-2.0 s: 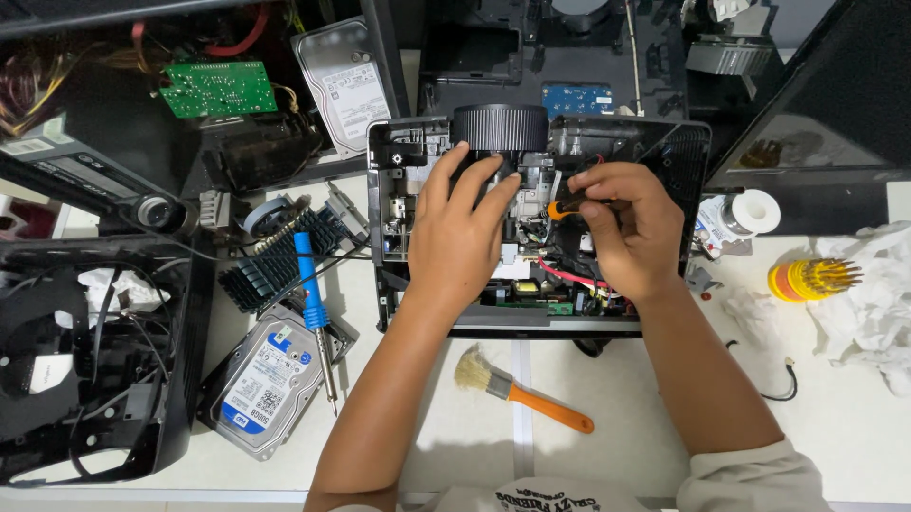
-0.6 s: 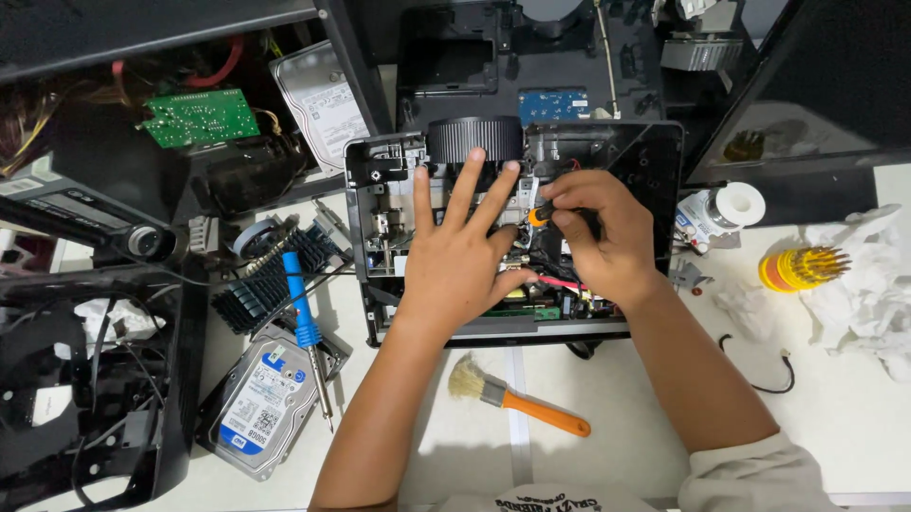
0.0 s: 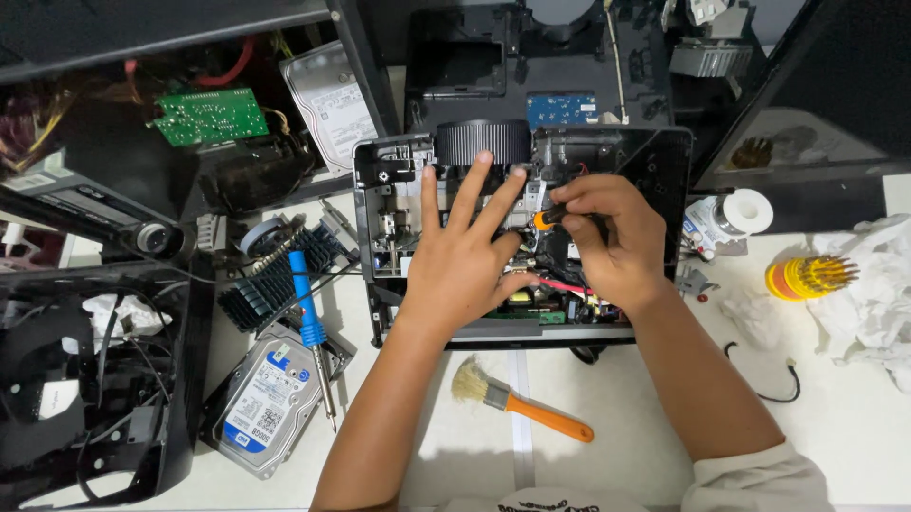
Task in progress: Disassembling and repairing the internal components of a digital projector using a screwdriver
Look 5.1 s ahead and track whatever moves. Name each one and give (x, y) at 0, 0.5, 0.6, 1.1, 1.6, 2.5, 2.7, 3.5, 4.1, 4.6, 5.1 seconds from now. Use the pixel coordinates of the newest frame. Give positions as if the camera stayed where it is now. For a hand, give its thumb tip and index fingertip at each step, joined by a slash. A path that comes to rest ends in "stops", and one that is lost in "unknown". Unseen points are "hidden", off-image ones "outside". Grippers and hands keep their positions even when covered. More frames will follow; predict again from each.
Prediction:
orange and black screwdriver: (551, 218) (597, 201) (600, 202) (593, 202) (588, 208) (586, 211) (582, 210) (580, 217) (575, 223) (576, 221) (561, 222)
left hand: (541, 282)/(515, 242) (534, 249)/(516, 211) (528, 244)/(516, 216) (524, 238)/(515, 232) (528, 248)/(517, 229) (519, 240)/(515, 232) (519, 240)/(515, 231) (519, 240)/(511, 235) (520, 238)/(509, 236) (523, 235)/(515, 225) (499, 225)/(511, 218)
right hand: (569, 212)/(573, 205) (644, 184)/(658, 177) (653, 183)/(665, 175) (648, 180)/(661, 171) (645, 190)/(658, 181) (645, 191)/(659, 185) (635, 192)/(651, 187) (629, 200)/(647, 196) (603, 222)/(627, 200) (585, 227)/(623, 176) (550, 230)/(568, 197)

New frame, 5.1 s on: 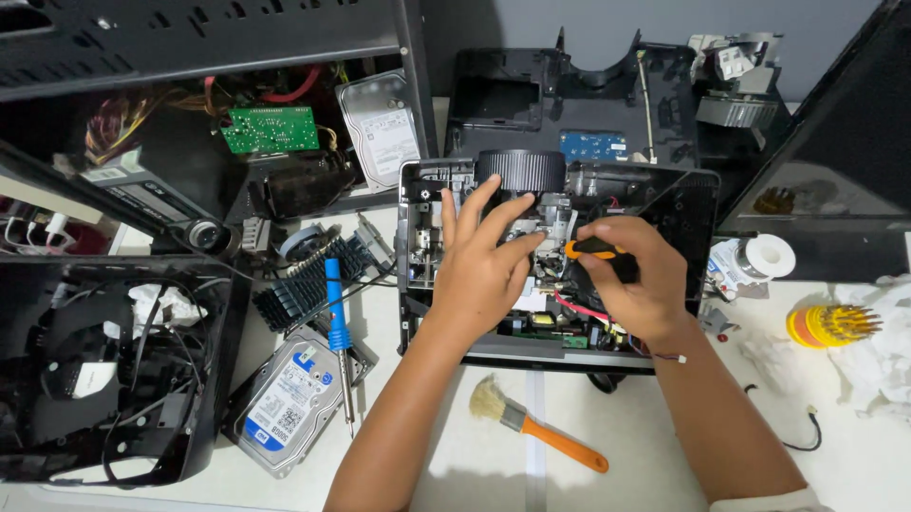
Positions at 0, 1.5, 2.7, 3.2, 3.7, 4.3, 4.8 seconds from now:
orange and black screwdriver: (587, 249) (581, 261) (565, 268) (564, 268) (565, 273) stops
left hand: (527, 248)/(540, 242) (520, 249)/(539, 240) (527, 253)/(545, 245) (542, 270)/(568, 254) (571, 284)/(573, 268) (564, 283)/(564, 205) (563, 293)/(559, 208)
right hand: (576, 256)/(595, 226) (567, 266)/(577, 246) (557, 289)/(565, 267) (570, 274)/(569, 262) (565, 283)/(555, 277) (562, 284)/(554, 268) (573, 288)/(560, 266)

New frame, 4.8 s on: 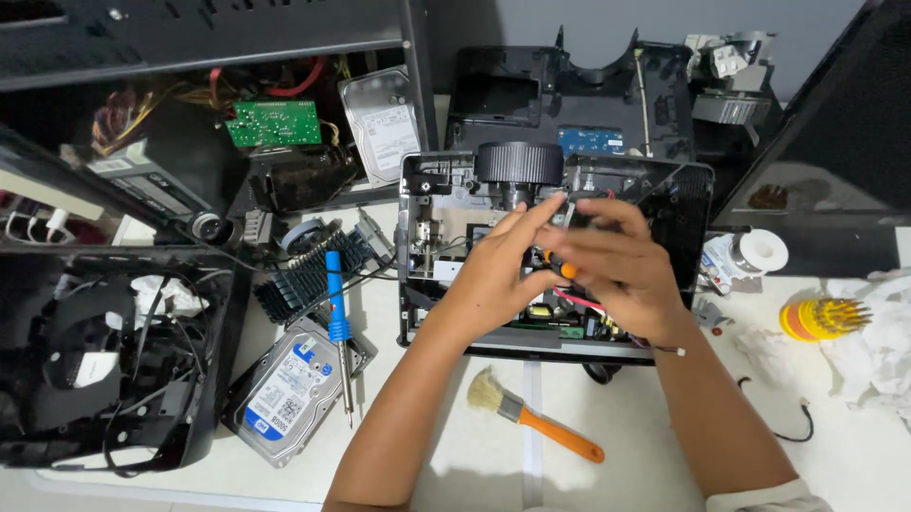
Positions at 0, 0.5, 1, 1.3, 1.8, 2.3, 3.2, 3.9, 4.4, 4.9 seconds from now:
orange and black screwdriver: (561, 266) (564, 259) (567, 262) (568, 263) (566, 270) (565, 266) (554, 275) (687, 304) (769, 322) (775, 321)
left hand: (560, 281)/(556, 197) (559, 269)/(542, 181) (557, 275)/(558, 190) (558, 273)/(562, 200) (563, 277)/(557, 194) (424, 201)/(414, 156) (468, 235)/(487, 196) (471, 237)/(487, 204) stops
right hand: (570, 274)/(557, 253) (572, 270)/(557, 241) (553, 280)/(567, 255) (584, 281)/(565, 236) (566, 286)/(554, 255) (563, 288)/(565, 265) (545, 280)/(542, 266) unknown

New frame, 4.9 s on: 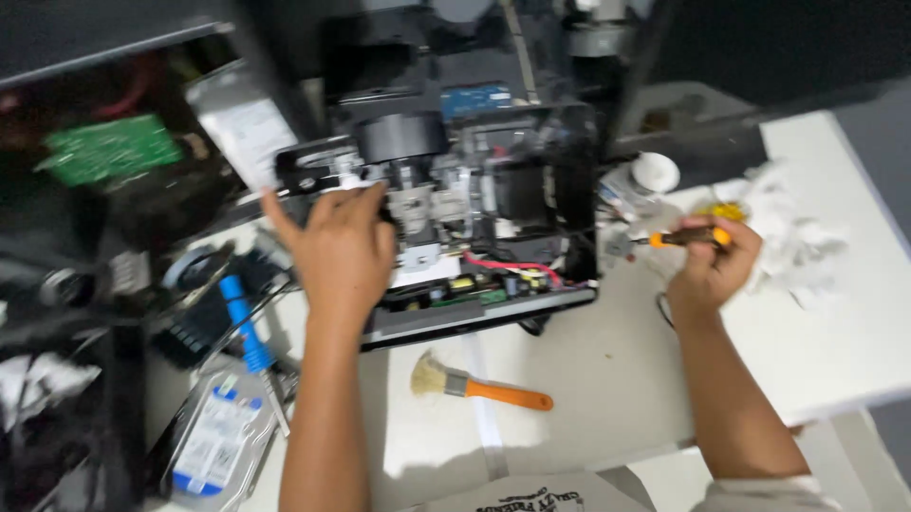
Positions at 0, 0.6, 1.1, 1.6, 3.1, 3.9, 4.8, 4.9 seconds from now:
orange and black screwdriver: (683, 238) (644, 240) (640, 228) (643, 228) (658, 228) (654, 236) stops
right hand: (707, 244)/(723, 228) (644, 239)/(661, 221) (641, 232)/(665, 219) (645, 228)/(669, 220) (665, 228)/(683, 222) stops

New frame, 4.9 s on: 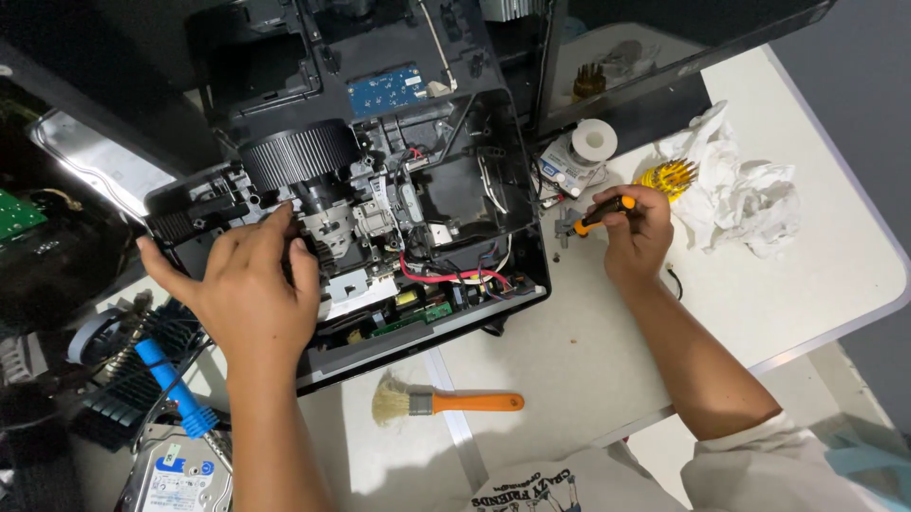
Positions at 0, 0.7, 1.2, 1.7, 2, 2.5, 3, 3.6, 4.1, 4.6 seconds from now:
orange and black screwdriver: (601, 215) (595, 219) (585, 230) (607, 217) (628, 196) (614, 207) (618, 195) (616, 191) stops
right hand: (614, 209)/(622, 195) (603, 217)/(615, 202) (591, 230)/(601, 206) (620, 211)/(629, 193) (633, 194)/(651, 182) (636, 199)/(645, 186) (620, 200)/(638, 183) (621, 189)/(640, 180) (613, 193)/(636, 179) (620, 188)/(641, 175)

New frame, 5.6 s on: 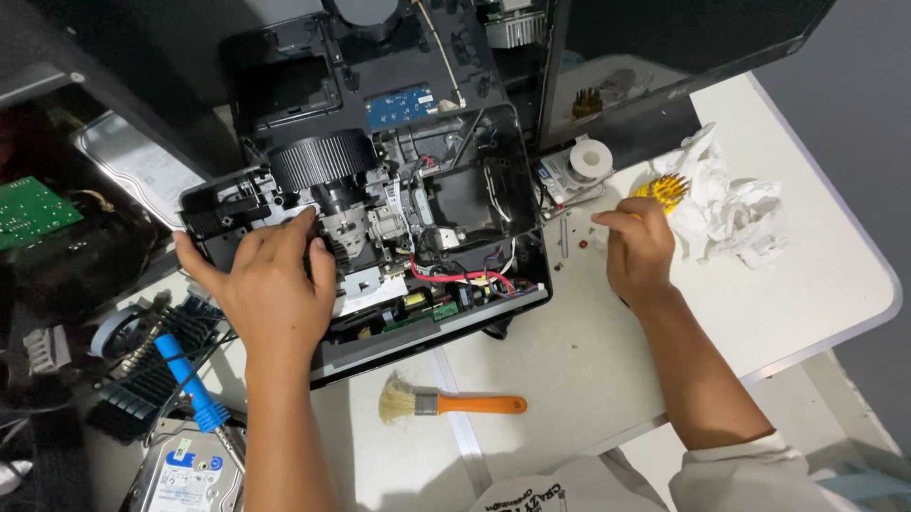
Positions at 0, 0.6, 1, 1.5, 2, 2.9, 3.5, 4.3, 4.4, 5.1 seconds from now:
orange and black screwdriver: hidden hidden hidden hidden hidden (335, 202) (446, 260) (376, 245) (375, 245) (579, 177)
left hand: (311, 241)/(313, 213) (304, 249)/(308, 216) (228, 251)/(223, 230) (311, 256)/(308, 248) (316, 250)/(312, 242) (298, 246)/(299, 253) (322, 255)/(326, 252) (330, 248)/(324, 249) (335, 250)/(326, 250) (321, 247)/(323, 239)
right hand: (618, 215)/(598, 214) (564, 247)/(568, 241) (597, 204)/(595, 205) (340, 231)/(359, 231) (338, 224)/(337, 216) (321, 239)/(299, 194) (466, 200)/(449, 182) (372, 244)/(379, 216) (362, 252)/(375, 217) (649, 194)/(628, 178)

